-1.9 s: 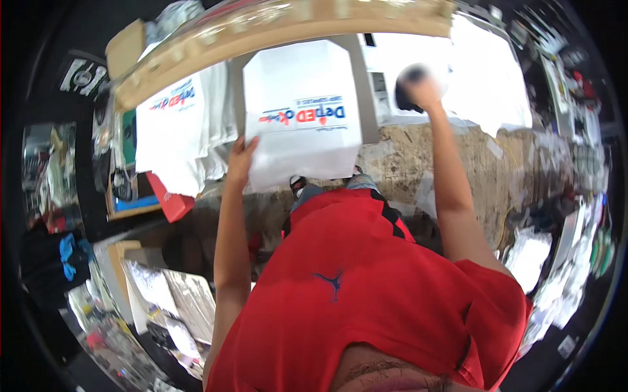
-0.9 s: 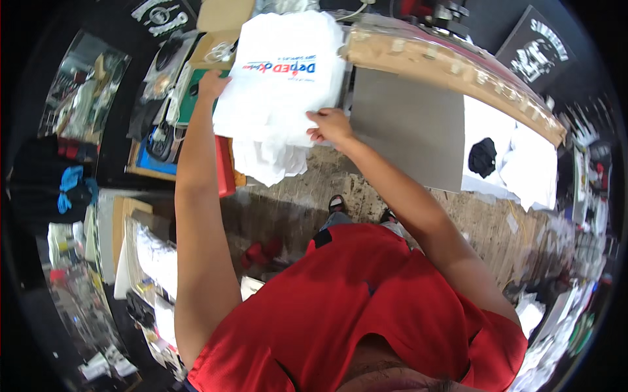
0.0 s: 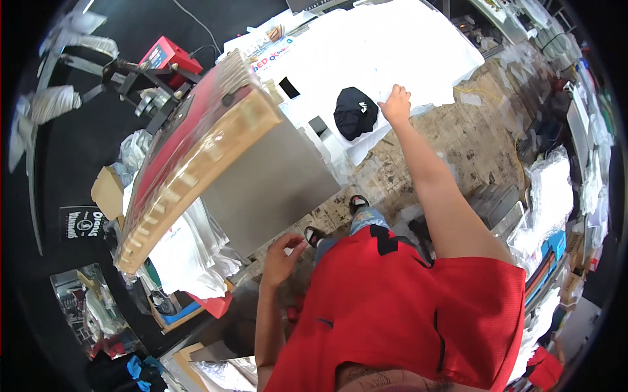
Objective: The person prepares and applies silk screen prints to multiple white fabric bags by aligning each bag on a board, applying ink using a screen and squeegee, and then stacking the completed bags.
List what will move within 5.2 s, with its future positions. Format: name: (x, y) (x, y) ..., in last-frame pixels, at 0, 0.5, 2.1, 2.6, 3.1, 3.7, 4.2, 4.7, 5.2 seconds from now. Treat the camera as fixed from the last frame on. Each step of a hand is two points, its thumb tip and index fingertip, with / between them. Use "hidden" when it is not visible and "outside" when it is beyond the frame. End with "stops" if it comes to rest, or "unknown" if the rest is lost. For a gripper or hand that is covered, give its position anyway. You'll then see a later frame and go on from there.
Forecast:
white fabric bag: (427, 54) (432, 60) (254, 194) (251, 198) (279, 234) stops
red heat press lid with wrapped handle: (191, 142) (191, 142) (191, 142) (206, 156) (222, 170) (248, 141) (243, 138) (239, 179) (221, 253)
clear logo transfer film: hidden hidden hidden hidden hidden (316, 102) (314, 104) (350, 104) (345, 257)
left hand: (304, 241)/(300, 237) (329, 209)/(330, 208) (230, 198)/(226, 204) unknown
right hand: (378, 100)/(395, 86) (393, 83)/(395, 80) (288, 140)/(298, 132) (283, 143)/(295, 136) (305, 124)/(313, 121) (341, 84)/(341, 77) (334, 86)/(337, 80) (375, 88)/(375, 86) (339, 223)/(338, 226)

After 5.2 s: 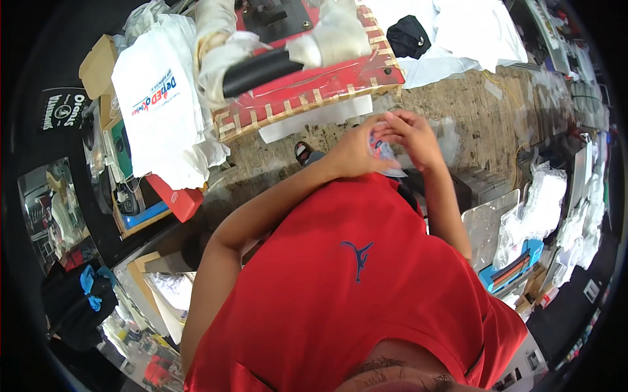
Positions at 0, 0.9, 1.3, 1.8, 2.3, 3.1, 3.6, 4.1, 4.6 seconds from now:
white fabric bag: (316, 119) (316, 119) (309, 94) (303, 78) (303, 72) (295, 58) stops
clear logo transfer film: (385, 152) (319, 117) (304, 85) (303, 83) (306, 84) (304, 86) (291, 42) (291, 48) (291, 48)
left hand: (396, 163)/(385, 116) (276, 133)/(276, 130) (255, 82)/(245, 87) (245, 73)/(239, 77) (263, 64)/(251, 57) (240, 72)/(235, 75) (280, 89)/(272, 81) (313, 75)/(292, 54) (310, 77)/(293, 57)
right hand: (387, 112)/(381, 118) (360, 106)/(358, 95) (348, 43)/(355, 36) (342, 33)/(358, 32) (336, 25)/(354, 23) (332, 67)/(337, 43) (322, 29)/(321, 17) (319, 75)/(324, 48) (317, 76)/(324, 47)

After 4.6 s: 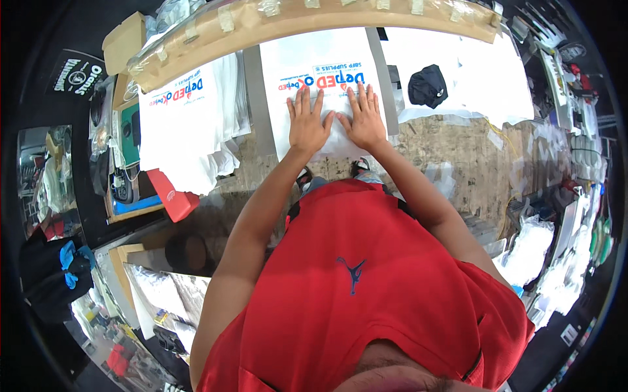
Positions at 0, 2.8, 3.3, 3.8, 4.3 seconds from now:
red heat press lid with wrapped handle: (309, 15) (321, 65) (320, 69) (327, 64) (336, 70)
left hand: (333, 112)/(320, 89) (304, 283)/(334, 245) (359, 115)/(353, 75) (347, 105)/(338, 71) (341, 97)/(332, 82)
right hand: (339, 112)/(351, 85) (251, 10)/outside (319, 115)/(322, 77) (318, 111)/(322, 82) (420, 83)/(421, 78)

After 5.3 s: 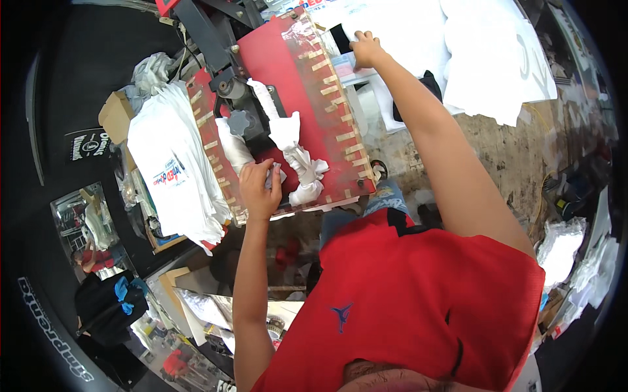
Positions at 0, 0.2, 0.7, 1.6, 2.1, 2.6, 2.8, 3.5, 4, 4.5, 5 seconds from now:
black cloth: (417, 96) (417, 96) (417, 96) (417, 99) (421, 109) stops
clear logo transfer film: (350, 67) (362, 65) (368, 68) (379, 85) (390, 101) stops
left hand: (276, 165)/(273, 160) (276, 165)/(273, 160) (277, 164)/(273, 160) (282, 167)/(276, 162) (248, 118)/(234, 103) (255, 108)/(249, 94) (253, 113)/(248, 100) (253, 105)/(251, 93) (251, 113)/(246, 96) (238, 111)/(222, 103) (241, 100)/(219, 102)
right hand: (357, 63)/(351, 44) (363, 58)/(355, 44) (382, 54)/(378, 45) (399, 108)/(411, 85) (367, 140)/(371, 131) (382, 198)/(387, 194) (373, 193)/(379, 190) (383, 268)/(372, 264) (370, 219)/(379, 212) (265, 182)/(276, 170) (267, 182)/(279, 172)

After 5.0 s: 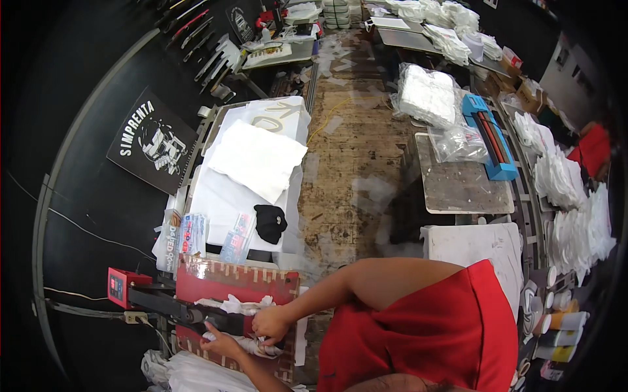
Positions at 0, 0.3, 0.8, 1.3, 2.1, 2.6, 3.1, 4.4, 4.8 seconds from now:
black cloth: (270, 222) (270, 222) (270, 222) (270, 222) (293, 234) (319, 286) (288, 308) (254, 307) (247, 301)
red heat press lid with wrapped handle: (235, 312) (235, 316) (236, 317) (190, 348) stops
left hand: (206, 320)/(202, 336) (205, 320)/(206, 329) (206, 308)/(209, 315) (232, 370)/(240, 364) (329, 302)/(329, 292) (322, 285)/(310, 286) (287, 310)/(287, 307) (299, 315)/(280, 315) (305, 317)/(287, 315)
right hand: (265, 342)/(266, 332) (267, 347)/(265, 335) (283, 346)/(272, 327) (241, 267)/(232, 261) (294, 217)/(289, 220) (302, 270)/(306, 280) (291, 313)/(279, 297) (254, 313)/(248, 307) (241, 302)/(240, 300)

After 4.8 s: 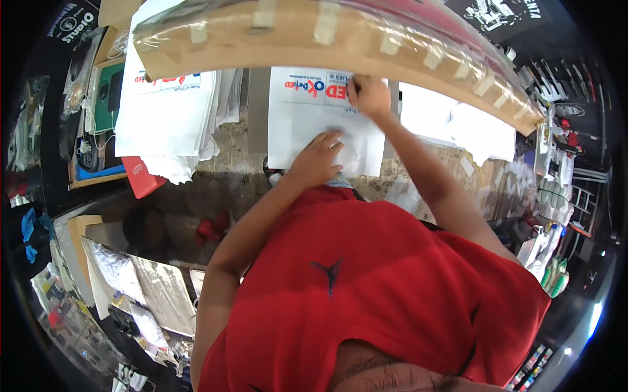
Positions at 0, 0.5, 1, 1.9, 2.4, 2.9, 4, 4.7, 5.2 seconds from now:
black cloth: (353, 88) (276, 80) (354, 75) (293, 68) (309, 66) (357, 53) (295, 78) (432, 171) (412, 149)
clear logo transfer film: (319, 89) (319, 89) (319, 89) (319, 89) (319, 89) (319, 89) (342, 98) hidden hidden
left hand: (341, 167)/(341, 143) (340, 175)/(344, 151) (305, 165)/(303, 138) (304, 164)/(301, 137) (305, 159)/(301, 135) (294, 116)/(285, 100) (285, 109)/(285, 94) (290, 238)/(324, 203) unknown
right hand: (353, 80)/(355, 79) (278, 85)/(281, 83) (342, 70)/(346, 68) (291, 68)/(294, 64) (303, 70)/(309, 63) (336, 64)/(338, 54) (288, 97)/(285, 80) (447, 157)/(441, 155) (407, 148)/(414, 137)

